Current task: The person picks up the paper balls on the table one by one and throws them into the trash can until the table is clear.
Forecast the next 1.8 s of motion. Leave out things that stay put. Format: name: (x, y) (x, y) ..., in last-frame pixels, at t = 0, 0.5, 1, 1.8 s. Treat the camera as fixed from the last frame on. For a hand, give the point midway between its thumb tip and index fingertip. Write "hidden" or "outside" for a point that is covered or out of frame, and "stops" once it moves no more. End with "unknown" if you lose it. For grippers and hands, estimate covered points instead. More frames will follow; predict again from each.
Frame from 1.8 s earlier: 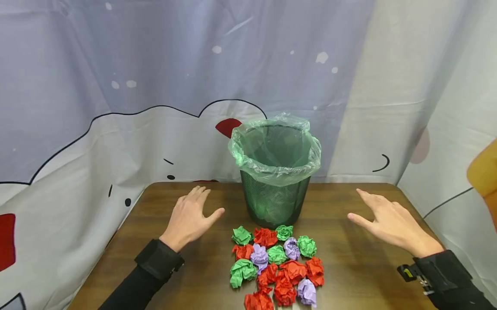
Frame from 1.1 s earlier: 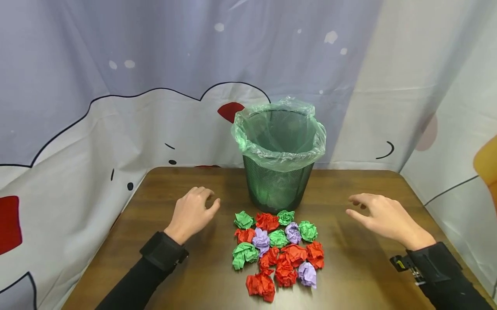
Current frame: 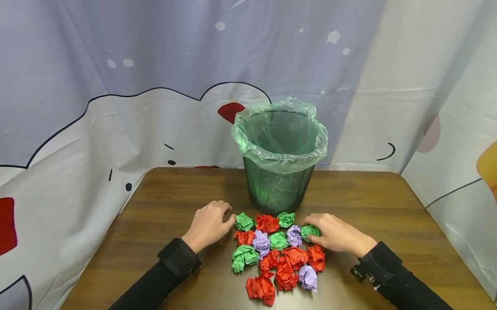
green paper ball: (311, 232) (332, 206) (348, 152) (299, 119)
right hand: (300, 229) (321, 204) (337, 154) (291, 120)

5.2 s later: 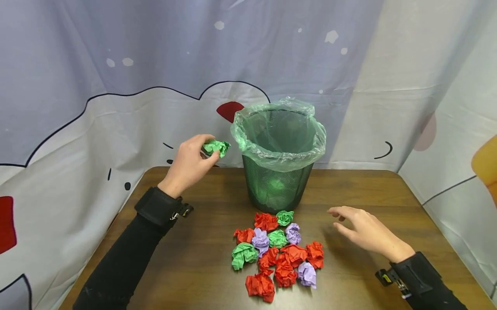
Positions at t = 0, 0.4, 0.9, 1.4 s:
green paper ball: (216, 149) (223, 129) (245, 117) hidden
left hand: (215, 147) (221, 128) (243, 115) (254, 123)

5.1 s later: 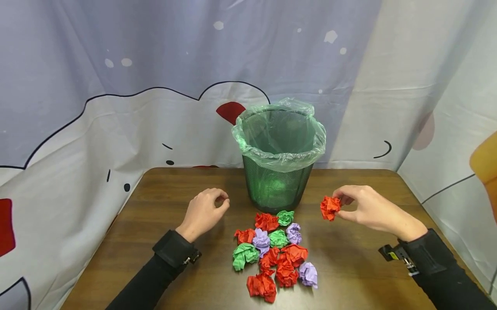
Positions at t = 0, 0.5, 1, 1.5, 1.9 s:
red paper ball: (331, 208) (342, 175) (344, 139) (317, 122) (301, 133)
left hand: (226, 200) (226, 204) (228, 207) (228, 210) (229, 212)
right hand: (330, 206) (341, 175) (343, 140) (318, 123) (302, 124)

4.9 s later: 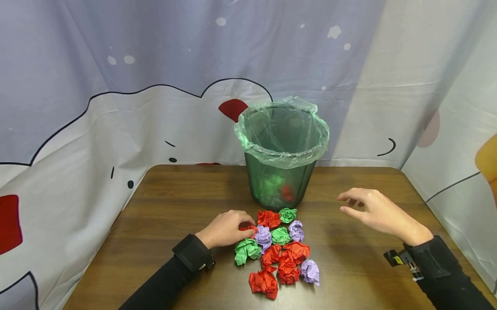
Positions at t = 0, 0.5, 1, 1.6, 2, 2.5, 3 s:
red paper ball: (248, 231) (249, 231) (246, 227) (241, 183) (229, 148) (236, 122) (251, 103)
left hand: (253, 228) (250, 231) (248, 223) (242, 181) (229, 147) (236, 120) (250, 102)
right hand: (334, 203) (334, 206) (335, 209) (335, 213) stops

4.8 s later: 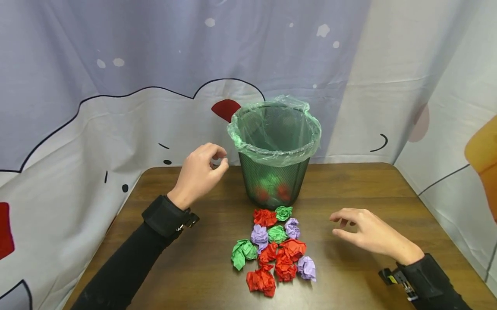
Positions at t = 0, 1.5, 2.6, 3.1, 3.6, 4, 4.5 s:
purple paper ball: (307, 268) (307, 268) (305, 260) (311, 246) (317, 218) (322, 189) (327, 154)
left hand: (224, 159) (227, 191) (225, 197) (224, 199) (223, 203) stops
right hand: (326, 224) (299, 257) (299, 258) (306, 245) (314, 218) (321, 191) (328, 156)

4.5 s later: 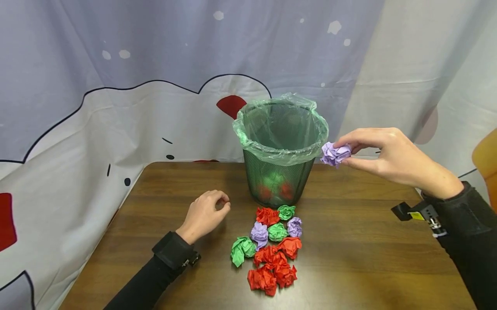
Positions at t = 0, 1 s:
purple paper ball: (335, 154) (310, 116)
right hand: (336, 156) (307, 117)

